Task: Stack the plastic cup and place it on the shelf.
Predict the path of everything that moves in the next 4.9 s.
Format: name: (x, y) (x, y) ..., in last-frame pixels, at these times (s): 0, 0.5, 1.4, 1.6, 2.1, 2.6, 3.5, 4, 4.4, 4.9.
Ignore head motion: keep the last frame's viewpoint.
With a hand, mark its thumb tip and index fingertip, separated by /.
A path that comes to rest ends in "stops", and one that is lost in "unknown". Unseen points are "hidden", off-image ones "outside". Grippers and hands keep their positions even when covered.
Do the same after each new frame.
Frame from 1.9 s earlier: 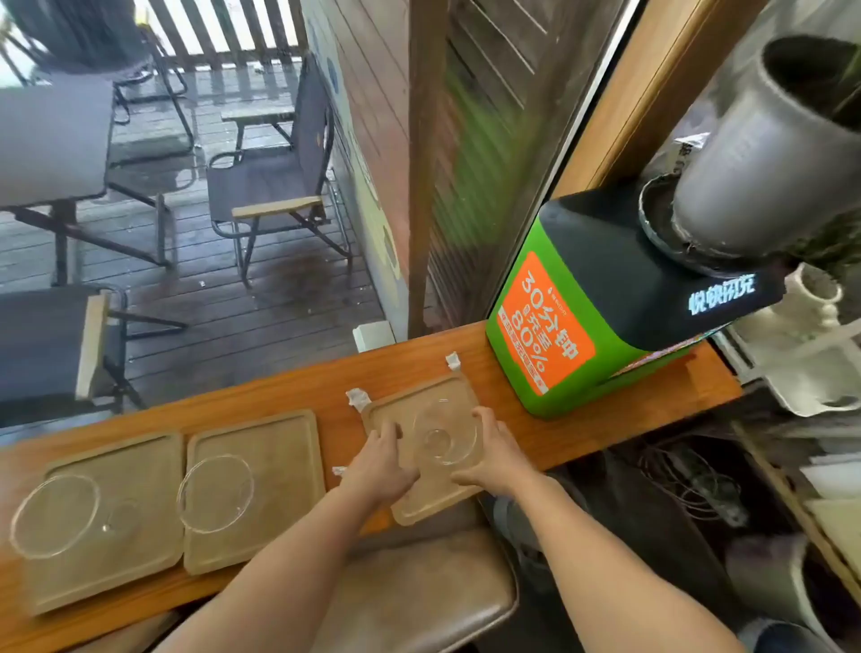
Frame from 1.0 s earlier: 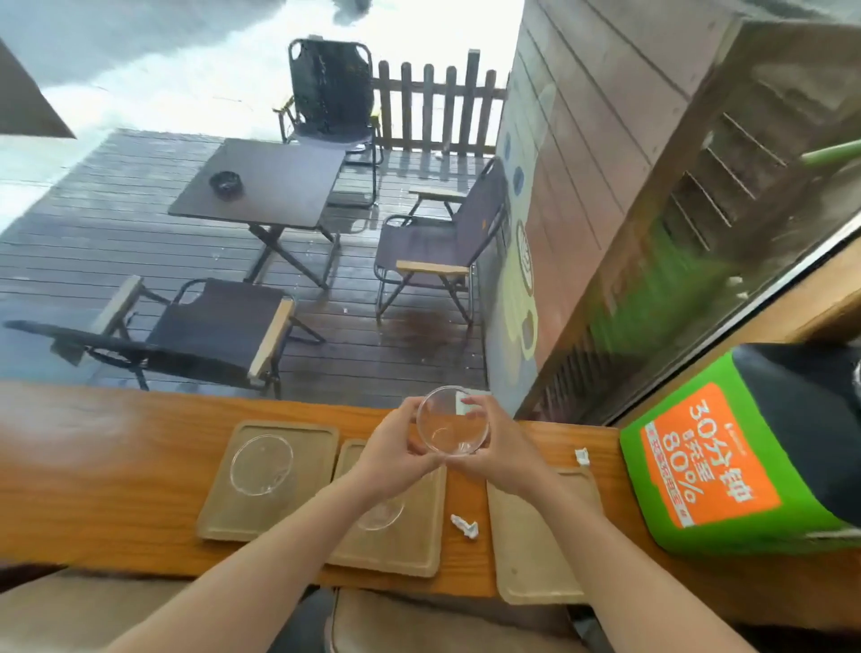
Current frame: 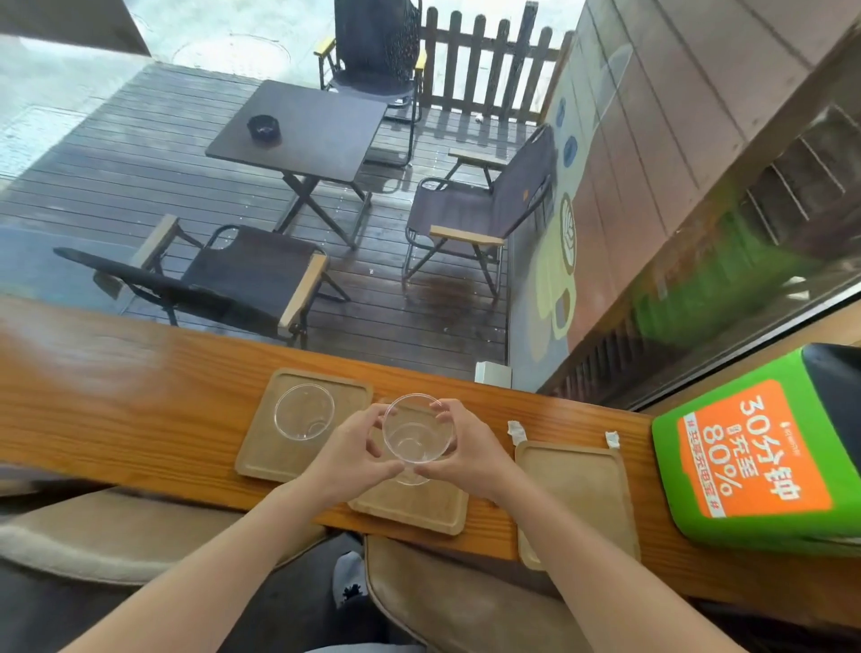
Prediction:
clear plastic cup: (417, 431) (409, 446) (412, 454) stops
clear plastic cup: (305, 413) (305, 413) (305, 413) (305, 413) (305, 413) (305, 413) (305, 413) (302, 413) (305, 411) (313, 360)
left hand: (407, 464)/(401, 411) (402, 472)/(395, 422) (399, 480)/(394, 428) (397, 479)/(390, 427) (379, 464)/(374, 431) (329, 414)/(320, 389) (271, 429)/(282, 390) (286, 439)/(292, 372) (286, 434)/(297, 381) (304, 386)/(306, 334)
right hand: (407, 468)/(426, 403) (406, 475)/(420, 414) (411, 486)/(417, 430) (412, 488)/(419, 431) (437, 468)/(445, 415) (403, 411)/(408, 382) (318, 446)/(351, 396) (297, 445)/(331, 396) (297, 435)/(319, 397) (299, 385)/(340, 342)

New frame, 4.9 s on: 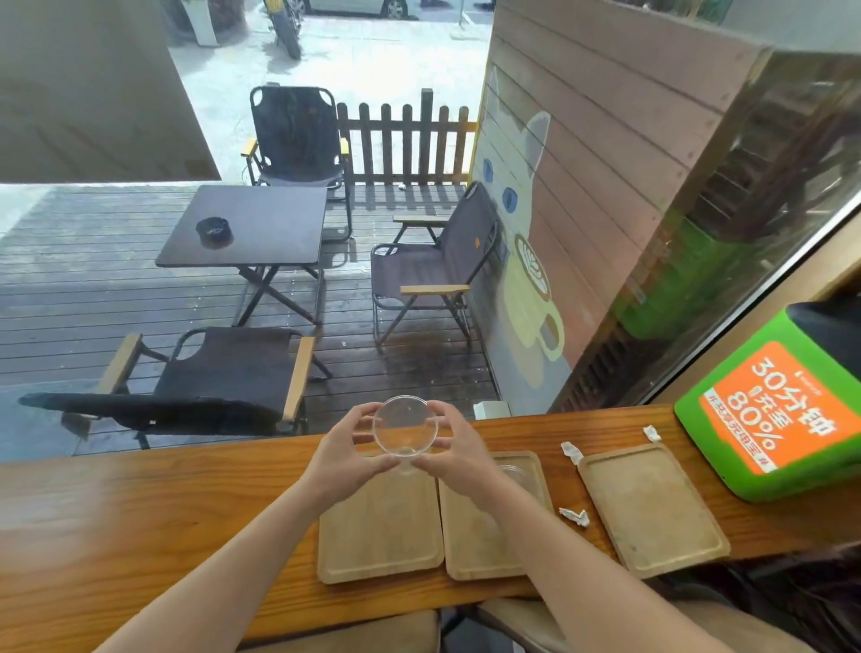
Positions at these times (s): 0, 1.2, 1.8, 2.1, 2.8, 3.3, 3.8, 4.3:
clear plastic cup: (405, 428) (536, 436) (522, 466) (517, 477) (508, 485) (502, 489) (500, 494) (599, 434)
left hand: (408, 456)/(387, 405) (547, 460)/(523, 413) (530, 493)/(507, 443) (512, 504)/(499, 454) (510, 514)/(494, 458) (503, 522)/(494, 472) (509, 521)/(503, 475) (610, 472)/(613, 431)
right hand: (401, 457)/(421, 404) (527, 458)/(552, 420) (518, 494)/(538, 453) (515, 506)/(532, 464) (511, 509)/(526, 472) (508, 514)/(521, 473) (500, 521)/(505, 481) (602, 465)/(596, 431)

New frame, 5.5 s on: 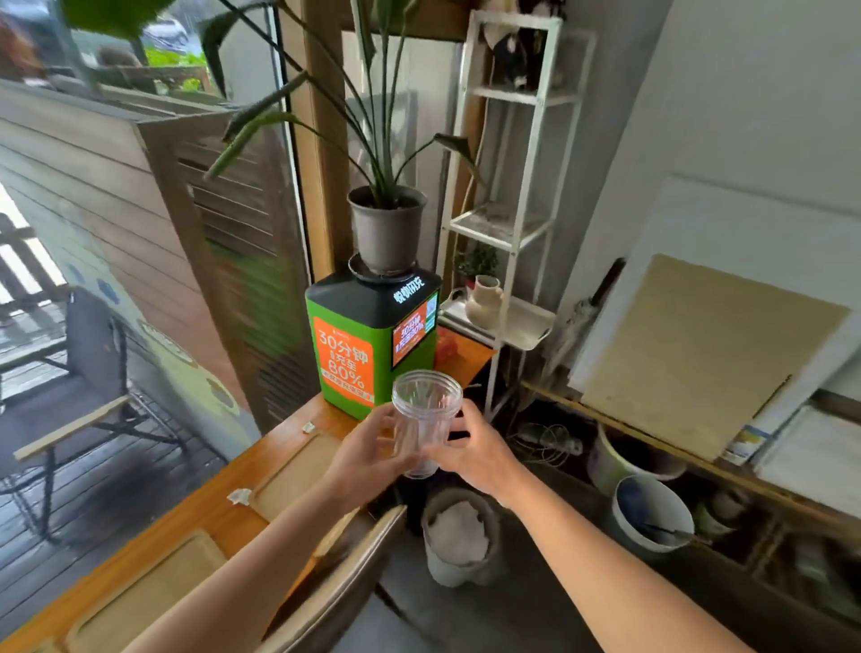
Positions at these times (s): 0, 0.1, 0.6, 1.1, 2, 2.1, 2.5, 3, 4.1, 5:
clear plastic cup: (424, 416) (470, 408) (638, 399) (688, 391) (627, 276) (620, 272) (605, 261) (605, 243) (530, 304) (520, 311)
left hand: (424, 456)/(409, 410) (465, 453)/(451, 405) (633, 438)/(623, 392) (684, 424)/(661, 376) (620, 297)/(612, 269) (614, 294)/(605, 267) (603, 281)/(591, 260) (607, 261)/(595, 246) (528, 315)/(517, 300) (541, 302)/(530, 303)
right hand: (417, 448)/(434, 404) (463, 439)/(477, 398) (643, 422)/(648, 390) (695, 409)/(701, 379) (629, 286)/(633, 271) (622, 282)/(626, 267) (610, 268)/(611, 256) (611, 250)/(608, 240) (532, 309)/(535, 295) (556, 308)/(554, 309)

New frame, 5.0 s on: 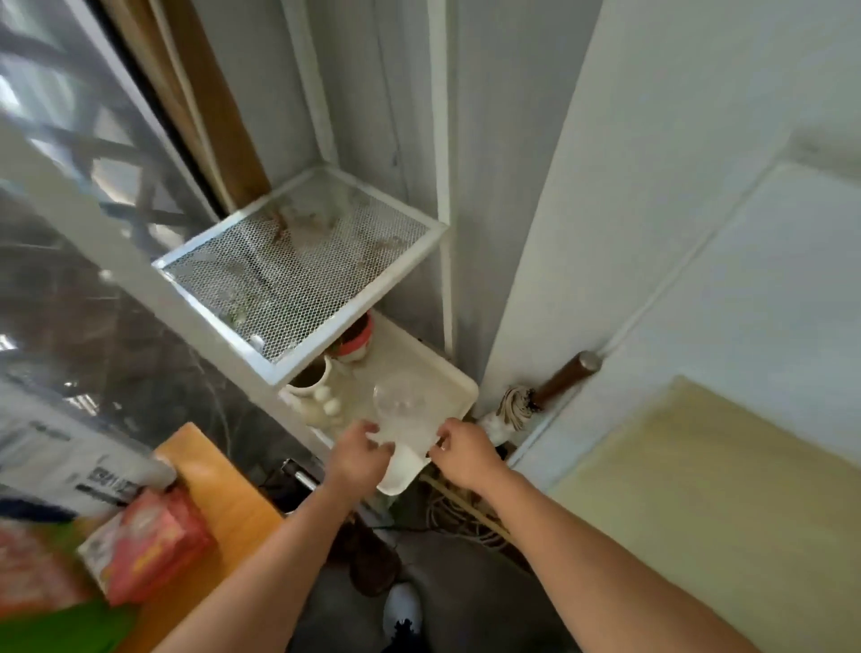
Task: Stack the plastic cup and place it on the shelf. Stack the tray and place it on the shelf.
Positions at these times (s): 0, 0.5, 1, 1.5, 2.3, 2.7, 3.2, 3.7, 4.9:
left hand: (393, 442)/(378, 430) outside/(277, 626) outside unknown
right hand: (431, 448)/(438, 433) (381, 593)/(388, 578) outside unknown

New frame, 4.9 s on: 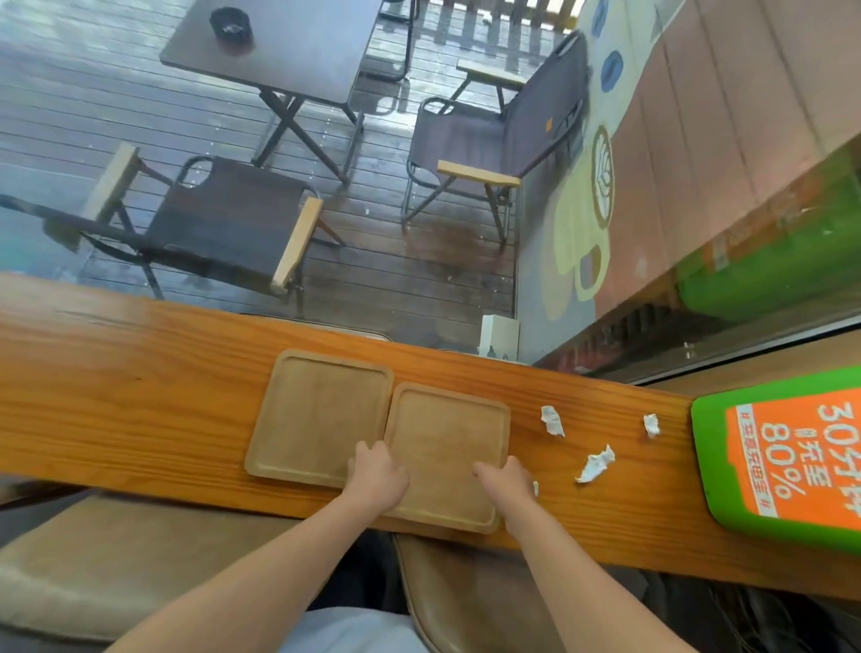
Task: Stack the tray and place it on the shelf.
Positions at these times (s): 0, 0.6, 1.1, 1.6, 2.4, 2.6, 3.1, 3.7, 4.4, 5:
square wooden tray: (320, 419) (320, 419) (320, 419) (320, 419) (320, 419) (318, 417) (325, 418) (301, 427) (350, 418) (452, 451)
left hand: (403, 462)/(384, 453) (390, 457)/(380, 435) (388, 458)/(380, 441) (393, 465)/(377, 444) (281, 394)/(278, 379) (264, 397)/(259, 375) (265, 413)/(251, 402) (258, 403)/(229, 405) (309, 406)/(278, 410) (420, 442)/(388, 445)
right hand: (475, 462)/(504, 460) (482, 463)/(499, 465) (493, 468)/(500, 468) (489, 472)/(492, 470) (386, 405)/(405, 386) (346, 414)/(376, 393) (333, 432)/(391, 421) (310, 416)/(359, 434) (378, 415)/(421, 415) (494, 450)/(507, 448)

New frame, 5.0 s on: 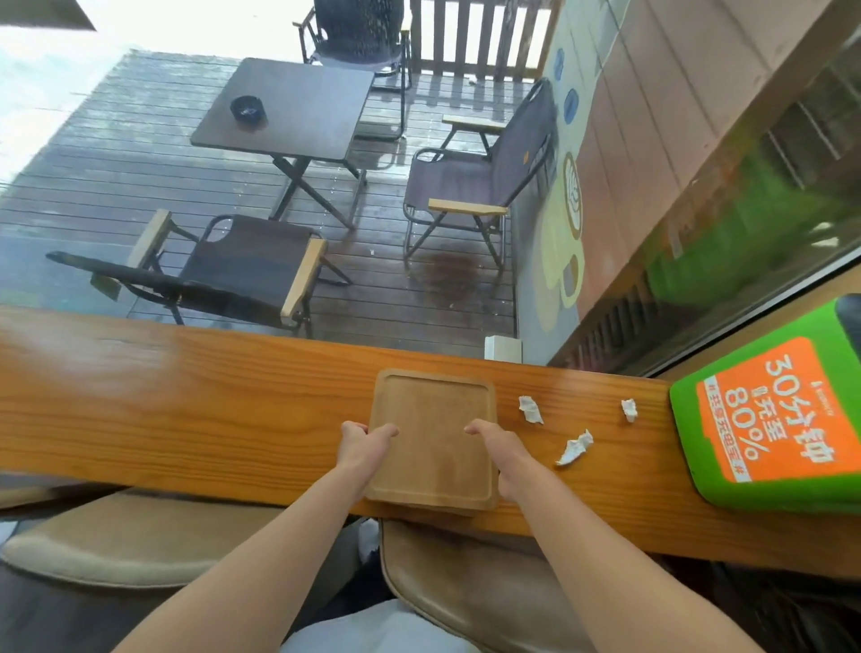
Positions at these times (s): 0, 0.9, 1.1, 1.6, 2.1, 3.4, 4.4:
square wooden tray: (433, 440) (430, 445) (429, 445) (427, 445) (429, 447) (430, 428) (483, 357)
left hand: (396, 424)/(369, 431) (390, 430)/(367, 433) (386, 430)/(367, 433) (382, 428)/(373, 432) (376, 424)/(372, 436) (395, 414)/(376, 424) (421, 302)/(430, 317)
right hand: (462, 427)/(482, 433) (459, 438)/(484, 446) (456, 435)/(486, 443) (460, 440)/(479, 453) (469, 439)/(480, 452) (469, 432)/(482, 429) (563, 343)/(549, 363)

